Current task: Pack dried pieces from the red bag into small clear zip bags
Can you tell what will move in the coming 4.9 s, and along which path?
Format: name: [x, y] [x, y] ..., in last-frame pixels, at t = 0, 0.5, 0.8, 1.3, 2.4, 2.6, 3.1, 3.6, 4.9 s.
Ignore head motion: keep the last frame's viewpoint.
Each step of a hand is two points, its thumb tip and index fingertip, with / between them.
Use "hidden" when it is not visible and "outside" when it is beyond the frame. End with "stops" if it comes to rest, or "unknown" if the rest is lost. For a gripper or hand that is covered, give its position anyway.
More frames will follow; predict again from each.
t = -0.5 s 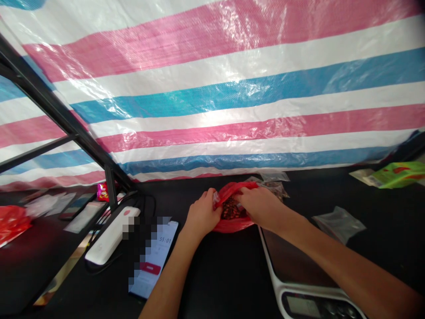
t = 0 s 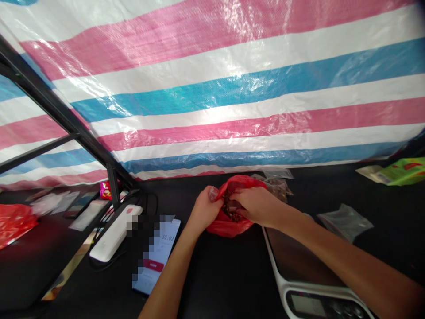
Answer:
small clear scoop cup: [232, 206] [234, 206] [233, 202] [235, 198] [232, 188] [231, 194] [227, 195] [227, 195] [240, 199]
left hand: [221, 201]/[222, 197] [226, 195]/[224, 196] [226, 195]/[224, 194] [228, 195]/[228, 193] [222, 190]/[222, 179] [223, 197]/[226, 187] [223, 197]/[225, 189] [229, 198]/[229, 190] [220, 197]/[218, 194]
right hand: [239, 207]/[233, 202] [239, 209]/[242, 208] [240, 205]/[241, 203] [237, 201]/[236, 195] [239, 194]/[227, 187] [236, 200]/[226, 194] [229, 201]/[224, 195] [228, 198]/[223, 194] [246, 199]/[237, 197]

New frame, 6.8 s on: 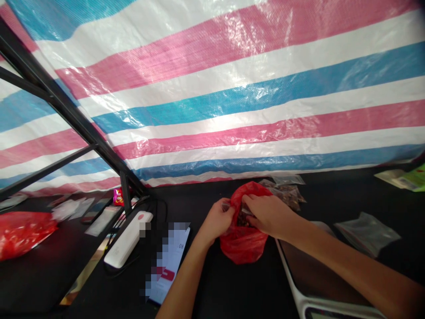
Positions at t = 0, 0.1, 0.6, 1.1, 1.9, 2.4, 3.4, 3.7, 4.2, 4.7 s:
small clear zip bag: [225, 207] [224, 207] [219, 203] [221, 202] [226, 199] [232, 206] [227, 203] [211, 197] [209, 196] [223, 206]
small clear scoop cup: [246, 212] [246, 211] [245, 205] [245, 204] [240, 197] [238, 204] [236, 195] [242, 202] [248, 213] [245, 216]
left hand: [236, 207]/[237, 205] [235, 208]/[238, 207] [231, 203]/[233, 201] [231, 200]/[232, 198] [235, 201]/[231, 187] [245, 207]/[238, 189] [242, 198]/[237, 200] [222, 188]/[218, 197] [216, 190]/[212, 199] [237, 203]/[230, 209]
right hand: [249, 215]/[245, 207] [249, 213]/[246, 204] [252, 209]/[246, 203] [251, 208]/[246, 200] [246, 200]/[237, 195] [245, 205]/[231, 201] [243, 194]/[229, 185] [253, 202]/[237, 197] [259, 211]/[245, 206] [252, 218]/[244, 212]

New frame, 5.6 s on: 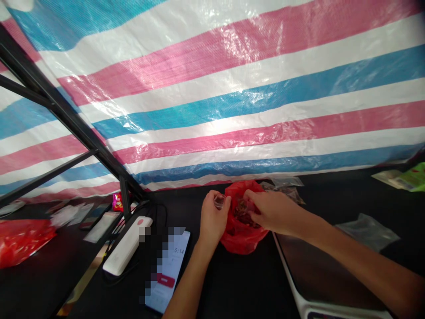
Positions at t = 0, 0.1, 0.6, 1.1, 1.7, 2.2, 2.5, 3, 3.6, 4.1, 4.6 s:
small clear zip bag: [219, 202] [220, 200] [233, 208] [224, 203] [225, 202] [219, 202] [222, 205] [225, 206] [221, 202] [232, 207] [230, 206]
small clear scoop cup: [244, 206] [248, 198] [240, 204] [240, 194] [234, 202] [239, 214] [250, 203] [248, 213] [246, 207] [240, 200] [239, 198]
left hand: [228, 197]/[224, 200] [229, 199]/[225, 199] [239, 210]/[237, 203] [232, 199]/[227, 199] [238, 205]/[224, 188] [226, 202]/[219, 199] [234, 203]/[222, 202] [238, 210]/[225, 201] [231, 201]/[224, 197] [241, 206]/[237, 201] [239, 203]/[234, 199]
right hand: [254, 209]/[251, 206] [256, 203]/[253, 200] [244, 206]/[231, 201] [243, 201]/[236, 193] [235, 210]/[231, 210] [245, 218]/[238, 215] [257, 202]/[245, 199] [254, 211]/[246, 210] [252, 211]/[247, 207] [245, 202]/[237, 202] [244, 199]/[235, 196]

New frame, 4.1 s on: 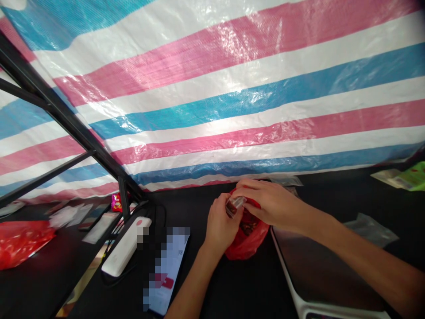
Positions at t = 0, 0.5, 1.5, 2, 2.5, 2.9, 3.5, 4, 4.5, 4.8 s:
small clear zip bag: [230, 208] [228, 206] [233, 208] [243, 211] [232, 210] [228, 212] stops
small clear scoop cup: [238, 201] [238, 199] hidden hidden [246, 217] stops
left hand: [240, 207]/[235, 202] [238, 204]/[232, 200] [250, 212]/[242, 194] [258, 219]/[255, 210] [229, 217]/[233, 209] [228, 215]/[230, 213] [226, 213]/[229, 210] [240, 210]/[235, 212] [250, 219]/[241, 209] [252, 218]/[240, 212]
right hand: [244, 203]/[235, 203] [242, 200]/[234, 197] [241, 204]/[239, 213] [250, 199]/[248, 206] [252, 197]/[247, 202] [253, 199]/[253, 208] [249, 197]/[245, 204] [244, 207]/[237, 209] [236, 221]/[231, 217] [238, 222]/[236, 221]

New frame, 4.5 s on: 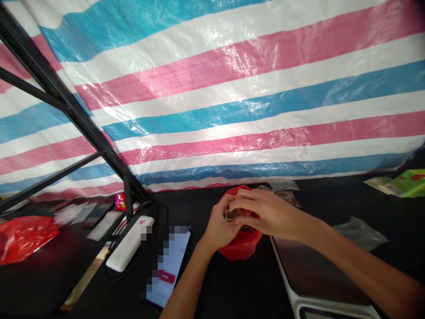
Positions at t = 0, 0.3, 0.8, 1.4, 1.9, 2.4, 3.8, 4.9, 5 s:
small clear zip bag: [230, 213] [231, 212] [237, 212] [308, 255] [312, 260] [312, 260] [232, 213] [229, 212] [228, 208]
left hand: [249, 217]/[241, 208] [251, 217]/[240, 212] [259, 223]/[250, 211] [237, 203]/[241, 202] [231, 202]/[234, 208] [231, 205]/[236, 209] [229, 217]/[234, 211] [231, 213]/[233, 209] [231, 211]/[233, 206]
right hand: [236, 219]/[231, 215] [238, 220]/[236, 219] [244, 207]/[241, 216] [285, 227]/[299, 237] [285, 206]/[287, 213] [283, 208]/[287, 216] [276, 208]/[269, 208] [274, 212]/[267, 215] [274, 212]/[264, 213]

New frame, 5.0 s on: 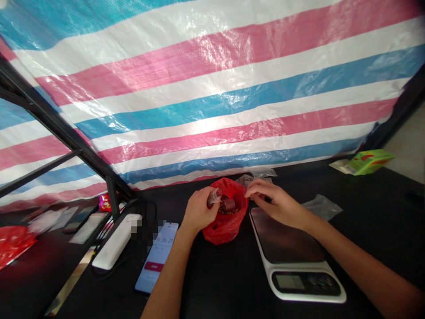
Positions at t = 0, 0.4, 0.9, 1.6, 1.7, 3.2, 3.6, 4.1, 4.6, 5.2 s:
small clear zip bag: [214, 198] [238, 212] [291, 231] [284, 234] [284, 234] [245, 211] stops
left hand: [217, 201]/[218, 196] [246, 216]/[240, 202] [232, 205]/[236, 193] [231, 203]/[236, 196] [231, 203]/[236, 196] [241, 203]/[244, 208] [242, 204]/[246, 207] stops
right hand: [252, 197]/[245, 199] [250, 210]/[238, 207] [264, 200]/[270, 208] [271, 192]/[268, 200] [271, 193]/[267, 201] [253, 201]/[245, 191] [253, 198]/[253, 191] [248, 200]/[248, 199] [246, 202]/[243, 193] [247, 202]/[244, 193]

